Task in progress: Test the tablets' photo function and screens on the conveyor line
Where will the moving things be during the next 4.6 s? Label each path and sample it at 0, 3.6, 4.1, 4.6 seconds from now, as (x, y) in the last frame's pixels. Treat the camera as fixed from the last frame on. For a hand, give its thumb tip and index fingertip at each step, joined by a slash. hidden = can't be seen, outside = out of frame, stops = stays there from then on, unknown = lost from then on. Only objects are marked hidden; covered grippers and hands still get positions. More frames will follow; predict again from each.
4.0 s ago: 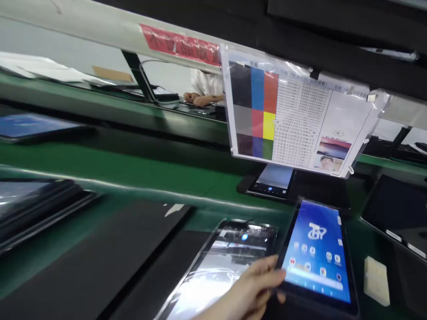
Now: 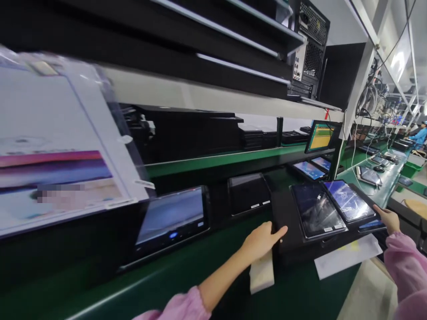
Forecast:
pale yellow sponge block: (262, 271) outside outside outside

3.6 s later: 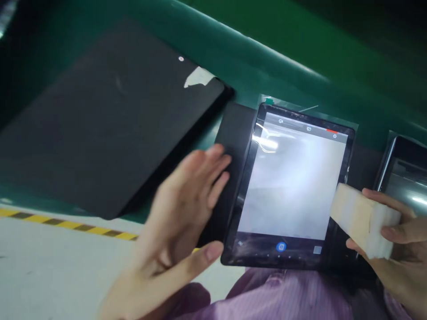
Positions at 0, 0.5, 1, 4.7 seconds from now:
pale yellow sponge block: (365, 221) (367, 225) (371, 222) (397, 198)
right hand: (354, 238)/(383, 246) (352, 243)/(382, 253) (361, 231)/(390, 249) (421, 208)/(417, 205)

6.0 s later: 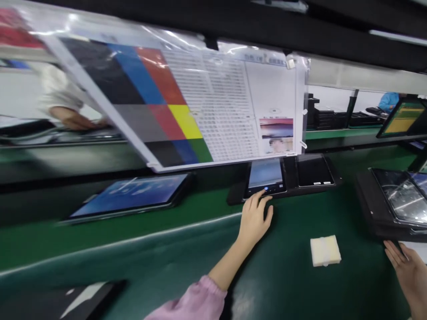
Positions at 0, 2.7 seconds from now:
black foam tray with two tablets: (395, 204) outside
white paper sheet: (417, 252) (414, 231)
left hand: (270, 205)/(271, 199) (398, 234)/(405, 235)
right hand: (401, 245)/(399, 244) outside

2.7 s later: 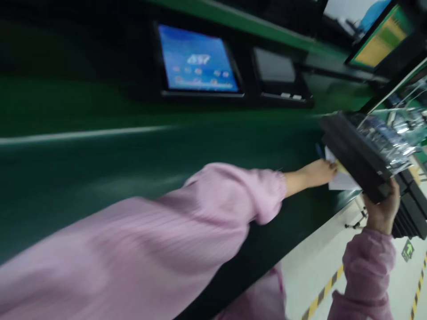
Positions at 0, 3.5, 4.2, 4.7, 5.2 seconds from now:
labelled tablet with blue wallpaper: hidden hidden (18, 231) (16, 267) outside
right hand: (386, 180)/(382, 176) (168, 183)/(191, 172) (143, 181)/(166, 163) (150, 199)/(189, 164) (138, 201)/(171, 172)

